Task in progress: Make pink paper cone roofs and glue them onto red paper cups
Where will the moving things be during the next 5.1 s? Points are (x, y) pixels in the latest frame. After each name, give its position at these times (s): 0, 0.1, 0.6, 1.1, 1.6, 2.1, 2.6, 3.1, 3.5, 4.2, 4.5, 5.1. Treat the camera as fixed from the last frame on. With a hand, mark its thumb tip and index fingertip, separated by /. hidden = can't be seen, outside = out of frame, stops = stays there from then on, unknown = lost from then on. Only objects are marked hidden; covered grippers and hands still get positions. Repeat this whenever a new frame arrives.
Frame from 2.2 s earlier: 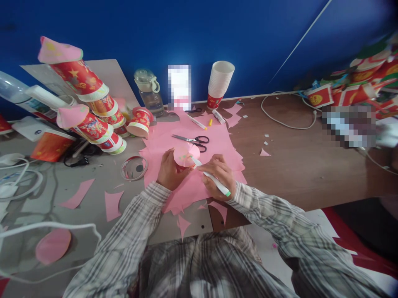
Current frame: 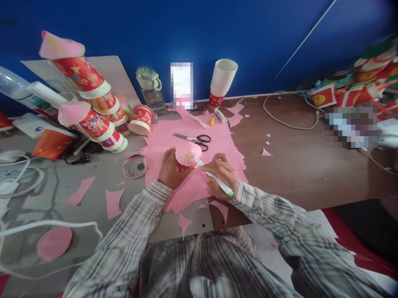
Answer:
white marker with green end: (215, 176) (214, 175) (214, 177) (212, 178) (211, 176) (212, 177) (215, 178) (220, 173) (222, 171) (219, 175) (215, 177) (213, 177)
left hand: (193, 167)/(184, 151) (193, 167)/(184, 151) (194, 167)/(185, 151) (193, 167)/(184, 152) (193, 167)/(183, 150) (194, 167)/(184, 151) (194, 168)/(184, 151) (186, 172)/(178, 145) (192, 171)/(178, 144) (197, 178)/(177, 144) (191, 173)/(183, 149) (194, 172)/(186, 153)
right hand: (205, 178)/(199, 170) (206, 178)/(198, 169) (203, 180)/(197, 170) (202, 180)/(195, 171) (202, 177)/(195, 169) (201, 178)/(195, 170) (204, 182)/(199, 170) (209, 176)/(205, 163) (211, 175)/(207, 162) (209, 179)/(206, 166) (208, 183)/(201, 169) (204, 182)/(196, 170)

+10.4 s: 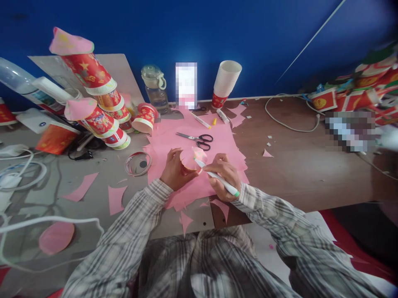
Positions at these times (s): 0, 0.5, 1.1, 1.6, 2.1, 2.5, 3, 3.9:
white marker with green end: (218, 178) (218, 178) (220, 177) (220, 186) (216, 181) (218, 180) (217, 180) (226, 178)
left hand: (199, 173)/(190, 152) (199, 173)/(190, 152) (198, 173)/(190, 152) (198, 174)/(189, 152) (198, 174)/(190, 151) (198, 174)/(190, 151) (198, 173)/(191, 151) (196, 185)/(181, 144)
right hand: (208, 182)/(201, 170) (209, 182)/(201, 170) (210, 183)/(203, 171) (210, 188)/(203, 181) (207, 183)/(199, 174) (208, 183)/(201, 175) (208, 180)/(199, 172) (216, 181)/(208, 174)

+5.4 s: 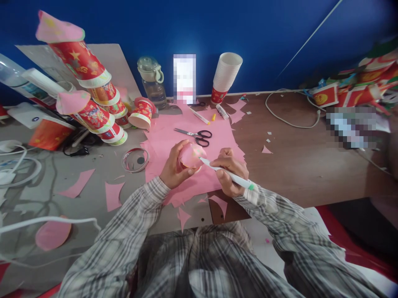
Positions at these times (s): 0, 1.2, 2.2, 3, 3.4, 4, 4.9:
pink paper cone: (193, 155) (192, 155) (192, 155) (193, 156) (193, 156) (182, 149) (150, 125)
short red paper cup: (186, 166) (185, 165) (189, 167) (191, 167) (190, 167) (183, 157) (183, 157)
white marker with green end: (228, 173) (227, 172) (225, 145) (229, 131) (228, 132) (223, 131) (219, 136)
left hand: (194, 171)/(186, 142) (196, 166)/(188, 144) (196, 174)/(185, 140) (196, 170)/(188, 143) (197, 169)/(189, 144) (182, 160)/(179, 137) (136, 128)/(156, 123)
right hand: (216, 172)/(210, 166) (217, 171)/(208, 167) (213, 145)/(215, 132) (211, 146)/(217, 134) (210, 147)/(217, 137) (208, 146)/(214, 136) (220, 116)/(223, 110)

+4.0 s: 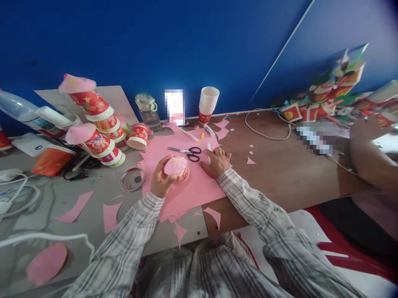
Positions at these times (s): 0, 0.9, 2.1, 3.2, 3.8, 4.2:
pink paper cone: (175, 166) (147, 147) (150, 150) (151, 161) stops
short red paper cup: (182, 175) (182, 175) (182, 175) (182, 175) (179, 158) (179, 133)
white glue stick: (210, 131) (210, 131) (199, 153) (194, 167) (187, 157) (182, 130)
left hand: (175, 176)/(172, 156) (135, 150)/(152, 145) (133, 152)/(152, 145) (138, 154)/(156, 151) (136, 155)/(153, 152) (139, 155)/(156, 152)
right hand: (200, 161)/(204, 151) (208, 134)/(210, 129) (207, 147)/(197, 146) (183, 177)/(184, 157) (178, 162)/(180, 142) (177, 134)/(179, 120)

